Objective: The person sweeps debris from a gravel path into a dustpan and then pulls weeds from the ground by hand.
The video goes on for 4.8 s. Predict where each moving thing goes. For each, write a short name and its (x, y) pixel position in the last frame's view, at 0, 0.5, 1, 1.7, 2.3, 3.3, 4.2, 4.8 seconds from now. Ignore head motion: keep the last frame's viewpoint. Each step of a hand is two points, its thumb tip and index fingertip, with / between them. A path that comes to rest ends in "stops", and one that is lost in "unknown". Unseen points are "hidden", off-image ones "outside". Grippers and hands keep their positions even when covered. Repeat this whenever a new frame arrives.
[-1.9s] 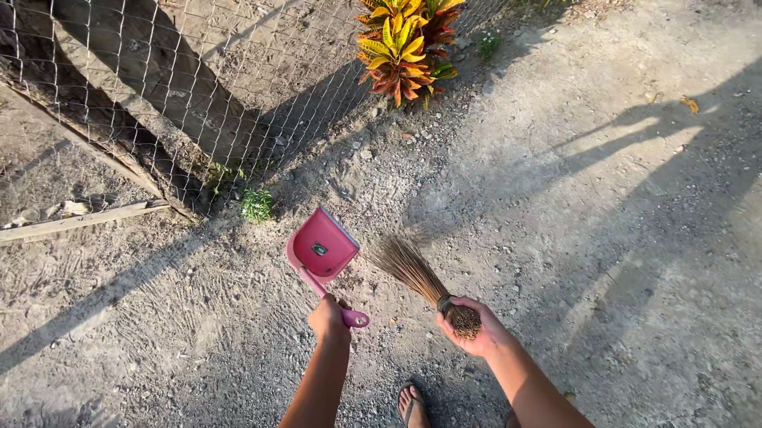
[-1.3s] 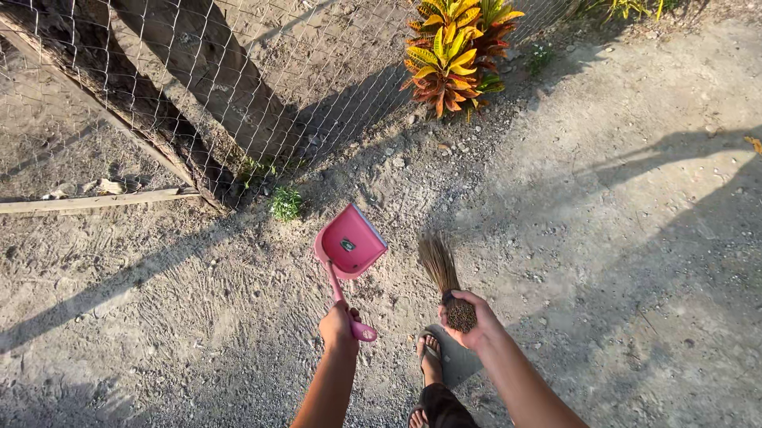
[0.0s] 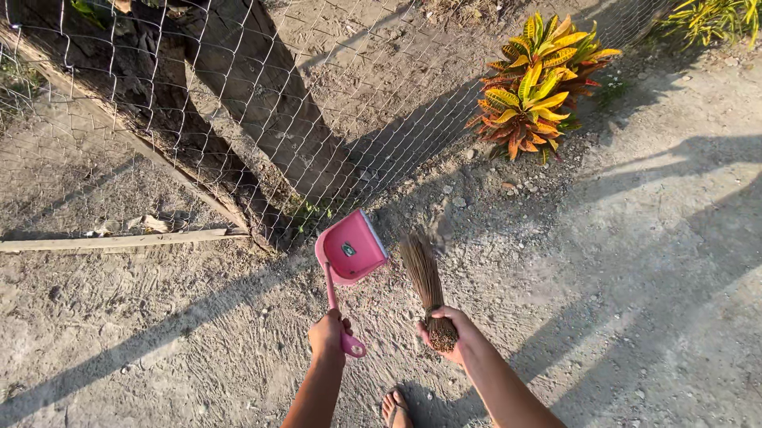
pink long-handled dustpan: (351, 251) (357, 230) (397, 198) (470, 151) (468, 136) (477, 125) (522, 143) (528, 159)
brown stick broom: (427, 285) (464, 279) (506, 260) (534, 213) (524, 149) (543, 172) (593, 242) (553, 244)
left hand: (336, 312)/(342, 316) (335, 281)/(339, 288) (371, 236)/(375, 243) (435, 179)/(438, 187) (436, 149)/(436, 153) (456, 136)/(457, 139) (482, 152)/(481, 156) (502, 175)/(501, 179)
right hand: (435, 313)/(434, 318) (448, 303)/(447, 306) (486, 272)/(483, 280) (533, 226)/(526, 232) (520, 157)/(510, 161) (537, 166)/(530, 171) (601, 263)/(585, 259) (550, 263)/(538, 260)

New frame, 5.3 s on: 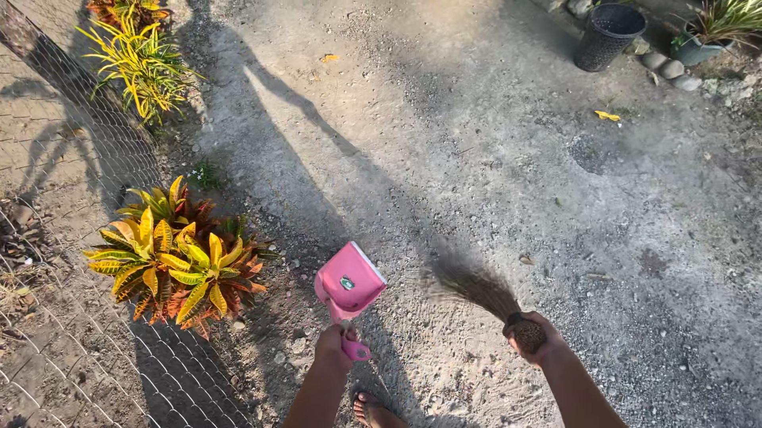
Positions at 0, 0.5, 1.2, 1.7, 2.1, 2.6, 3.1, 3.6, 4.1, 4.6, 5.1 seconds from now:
pink long-handled dustpan: (350, 283) (438, 297) (478, 302) (516, 301) (575, 313) (625, 310) (662, 264) (698, 283) (749, 321) outside outside
brown stick broom: (494, 297) (547, 359) (623, 422) (650, 422) outside (695, 418) outside outside outside outside outside
left hand: (346, 325)/(347, 326) (421, 330)/(420, 330) (466, 346)/(465, 346) (500, 339)/(502, 339) (534, 354)/(533, 351) (572, 339)/(570, 339) (610, 294)/(608, 294) (640, 304)/(637, 304) (682, 340)/(680, 339) (744, 387)/(744, 389) outside
right hand: (522, 312)/(513, 322) (589, 379)/(577, 390) outside outside outside (675, 424)/(664, 426) outside outside outside outside outside

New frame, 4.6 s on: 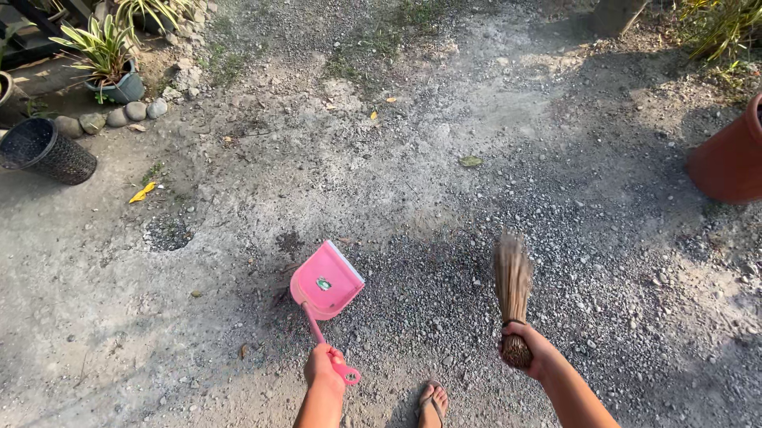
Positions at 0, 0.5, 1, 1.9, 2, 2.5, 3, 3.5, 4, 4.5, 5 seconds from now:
pink long-handled dustpan: (326, 283) (358, 256) (368, 212) (350, 178) (351, 177) (371, 153) (358, 140) (317, 147) (300, 115) (282, 110) (273, 116)
brown stick broom: (513, 295) (431, 271) (471, 244) (427, 193) (443, 181) (485, 145) (496, 111) (416, 122) (416, 106) (417, 76) (363, 91)
broad green fallen leaf: (470, 162) (470, 162) (470, 162) (470, 162) (470, 162) (455, 156) (344, 148) (336, 145) (336, 145) (326, 147) (315, 148)
left hand: (329, 346)/(329, 350) (361, 315)/(360, 318) (366, 271)/(366, 275) (357, 226)/(356, 227) (360, 223)/(358, 225) (386, 201)/(385, 202) (382, 183)/(383, 185) (350, 176)/(354, 178) (333, 149)/(334, 150) (316, 142)/(317, 142) (310, 149)/(311, 149)
right hand: (504, 328)/(506, 325) (460, 314)/(456, 304) (458, 269)/(460, 274) (448, 216)/(447, 223) (477, 202)/(470, 209) (490, 163)/(494, 171) (498, 131)/(499, 140) (449, 129)/(447, 141) (415, 119)/(419, 126) (422, 88)/(424, 97) (397, 89)/(399, 104)

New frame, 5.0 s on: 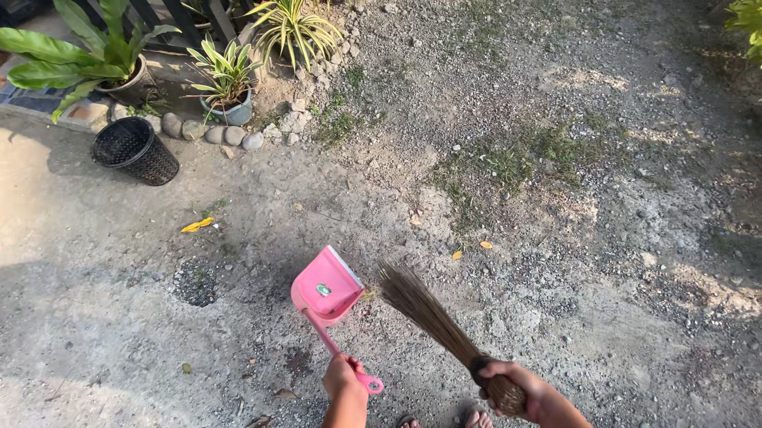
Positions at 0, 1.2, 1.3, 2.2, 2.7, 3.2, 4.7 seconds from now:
pink long-handled dustpan: (326, 289) (415, 215) (419, 213) (408, 198) (397, 186) (428, 168) (565, 123)
brown stick broom: (443, 328) (592, 250) (562, 251) (504, 215) (534, 181) (585, 158) (690, 104)
left hand: (346, 355)/(347, 359) (427, 284)/(430, 286) (432, 282)/(435, 284) (430, 254)/(432, 256) (418, 233)/(418, 234) (442, 222)/(444, 220) (568, 151)/(565, 147)
right hand: (486, 371)/(481, 374) (577, 269)/(577, 277) (557, 273)/(561, 282) (531, 240)/(528, 250) (527, 200)/(529, 207) (600, 187)/(595, 192) (702, 126)/(694, 129)

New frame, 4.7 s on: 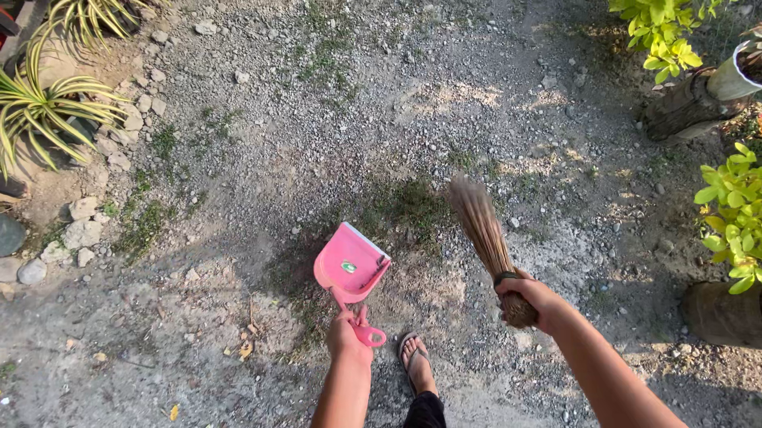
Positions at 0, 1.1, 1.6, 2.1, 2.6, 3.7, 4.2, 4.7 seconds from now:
pink long-handled dustpan: (351, 266) (365, 216) (363, 222) (310, 209) (287, 223) (291, 228) stops
brown stick broom: (489, 244) (459, 226) (438, 191) (368, 204) (350, 222) (367, 230) stops
left hand: (353, 316)/(352, 307) (400, 277)/(401, 277) (416, 287)/(419, 284) (400, 276)/(390, 276) (406, 275)/(392, 275) (413, 256)/(400, 245) (414, 269)/(396, 253) (410, 267)/(394, 253)
right hand: (499, 288)/(503, 271) (505, 253)/(490, 238) (508, 239)/(487, 201) (424, 255)/(424, 236) (410, 262)/(406, 239) (418, 244)/(407, 240) (414, 227)/(396, 215) (413, 212)/(412, 209)

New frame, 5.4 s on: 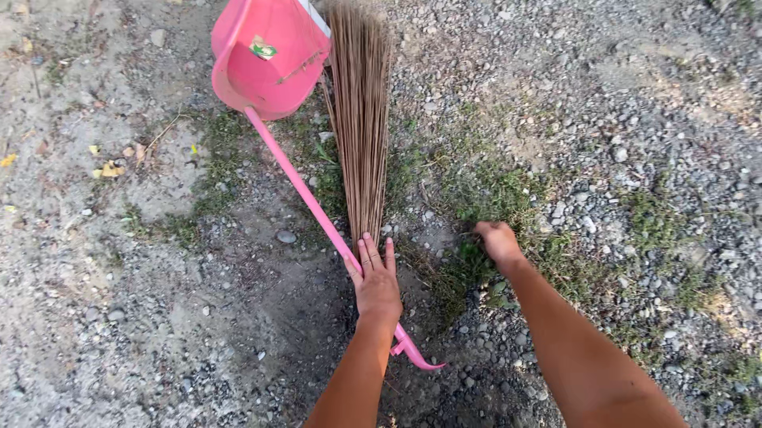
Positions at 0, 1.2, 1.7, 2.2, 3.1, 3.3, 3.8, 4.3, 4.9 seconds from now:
clump of green weeds: (473, 253) (472, 219) (463, 244) (487, 192) (486, 249) (460, 272) (509, 271) (511, 234) (521, 279)
left hand: (383, 286)/(385, 238) (376, 283)/(382, 237) (379, 279)/(382, 234) (377, 285)/(383, 235) (355, 281)/(361, 237) (353, 281)/(357, 237) (355, 283)/(359, 236) (400, 287)/(414, 244) (439, 279)/(452, 252)
right hand: (478, 224)/(476, 228) (448, 221)/(447, 211) (446, 280)/(456, 272) (473, 224)/(469, 195) (440, 317)/(451, 261) (454, 301)/(450, 265) (507, 285)/(517, 282) (489, 256)/(487, 226) (501, 295)/(498, 283)

